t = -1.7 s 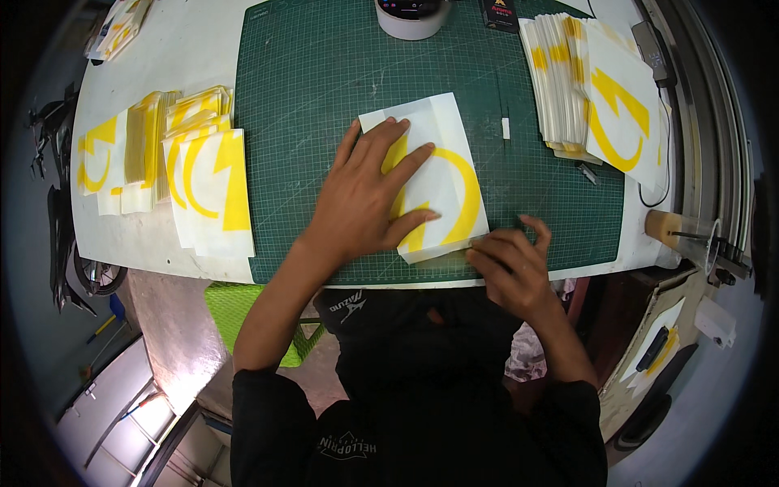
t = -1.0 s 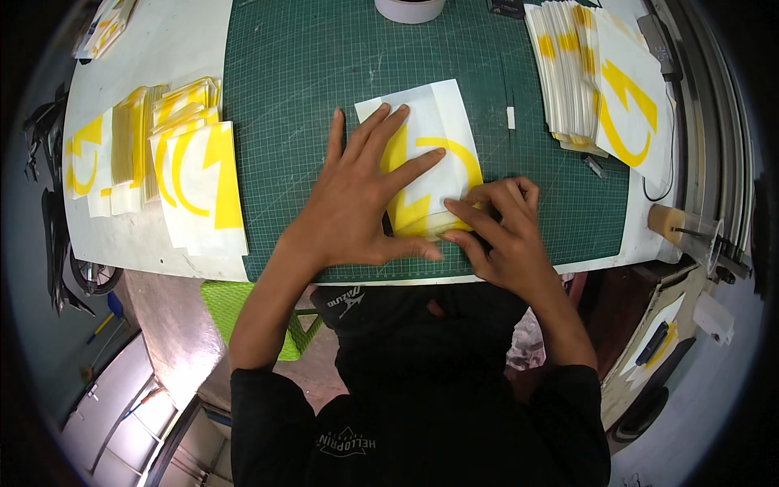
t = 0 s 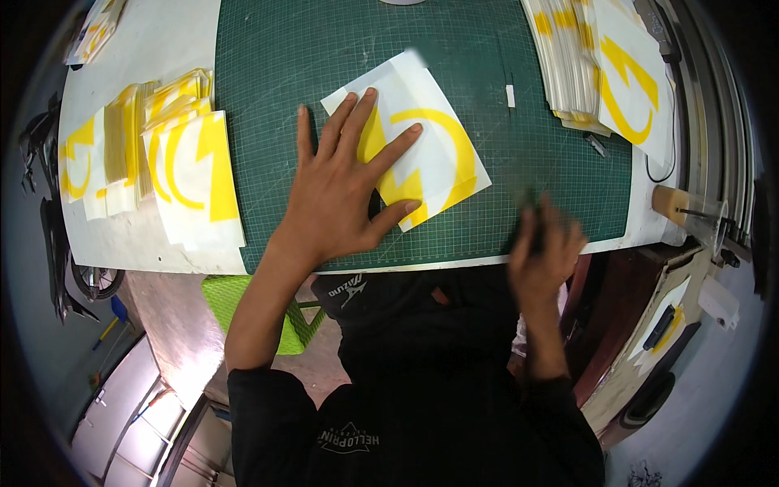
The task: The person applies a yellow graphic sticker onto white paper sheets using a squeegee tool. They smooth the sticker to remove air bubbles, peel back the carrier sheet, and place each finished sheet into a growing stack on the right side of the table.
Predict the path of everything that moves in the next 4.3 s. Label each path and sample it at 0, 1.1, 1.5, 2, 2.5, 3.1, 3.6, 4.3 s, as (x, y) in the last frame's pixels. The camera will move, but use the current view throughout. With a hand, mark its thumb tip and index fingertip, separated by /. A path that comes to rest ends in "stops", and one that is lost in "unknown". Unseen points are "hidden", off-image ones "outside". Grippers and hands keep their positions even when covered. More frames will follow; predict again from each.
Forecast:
white and yellow folded paper bag: (409, 140) (402, 218) (209, 206) (201, 197) stops
clear plastic squeegee: (526, 192) (557, 181) stops
left hand: (410, 202)/(416, 131) (375, 212)/(353, 183) (195, 208)/(164, 184) (333, 230)/(313, 201) (259, 203)/(218, 173) unknown
right hand: (523, 220)/(537, 194) (467, 213)/(466, 190) (508, 210)/(552, 177) (636, 170)/(661, 132) (654, 171)/(656, 157) (615, 179)/(626, 165) (631, 191)/(648, 178) (634, 188)/(633, 177)

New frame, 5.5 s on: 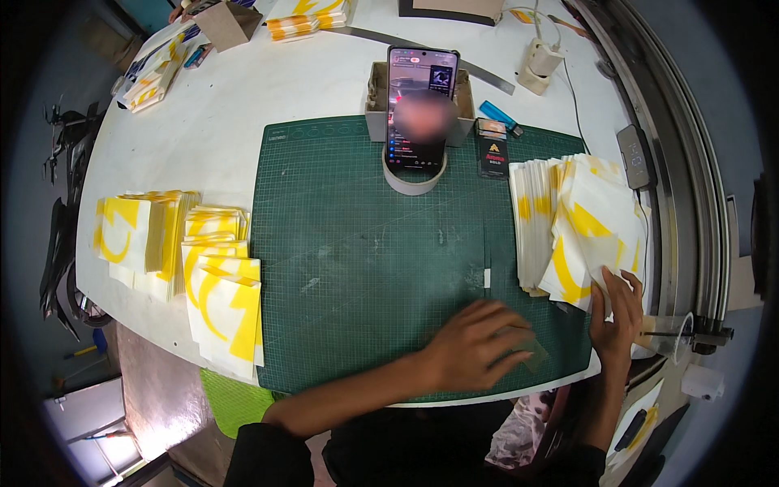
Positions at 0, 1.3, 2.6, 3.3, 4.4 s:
white paper sheet with yellow logo: (593, 239) (428, 359) (402, 369) (423, 427) (427, 369)
left hand: (522, 358)/(530, 334) (374, 370)/(388, 359) (336, 369)/(348, 358) (377, 392)/(380, 372) (395, 413)/(405, 390)
right hand: (603, 288)/(606, 270) (451, 414)/(455, 398) (491, 379)/(498, 360) (500, 426)/(463, 379) (509, 382)/(468, 350)

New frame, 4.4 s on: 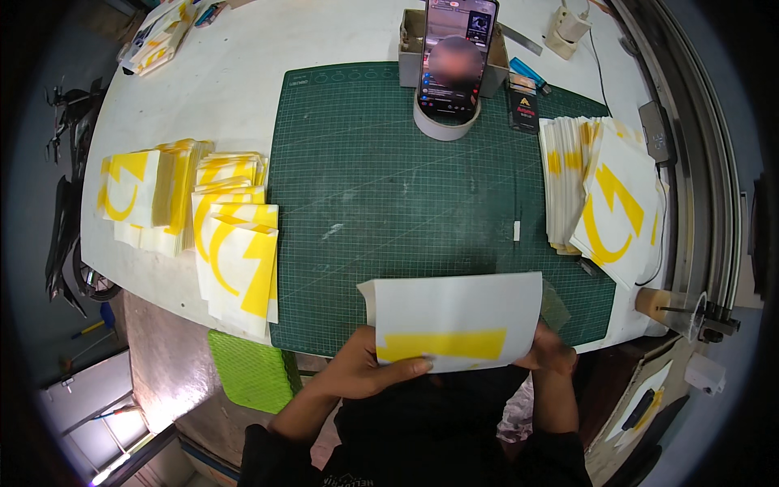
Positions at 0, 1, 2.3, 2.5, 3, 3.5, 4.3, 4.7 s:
white paper sheet with yellow logo: (455, 321) (427, 303) (420, 257) (421, 264) (422, 274) (425, 274) (421, 272) (428, 270)
left hand: (418, 372)/(428, 347) (378, 309)/(395, 294) (413, 321)/(421, 296) (408, 320)/(420, 297) (408, 329)/(419, 309) (404, 356)/(382, 315) (447, 359)/(451, 321) (447, 357)/(454, 320)
right hand: (533, 341)/(490, 306) (478, 351)/(480, 323) (492, 285)/(505, 276) (475, 320)/(480, 303) (464, 327)/(459, 316) (466, 342)/(472, 321) (458, 350)/(470, 326) (450, 355)/(462, 326)

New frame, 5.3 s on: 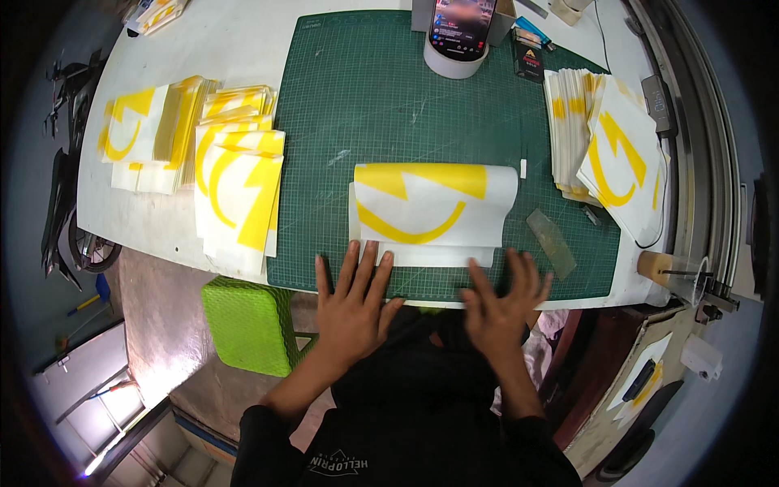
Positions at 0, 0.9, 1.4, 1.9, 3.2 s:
white paper sheet with yellow logo: (430, 214) (446, 217) (446, 218) (442, 213) (430, 231)
left hand: (400, 299)/(387, 253) (416, 285)/(432, 256) (408, 279)/(425, 249) (403, 275)/(411, 163) (411, 293)/(414, 259)
right hand: (455, 294)/(465, 265) (533, 148)/(500, 134) (470, 283)/(471, 256) (462, 272)/(477, 175) (457, 289)/(460, 256)

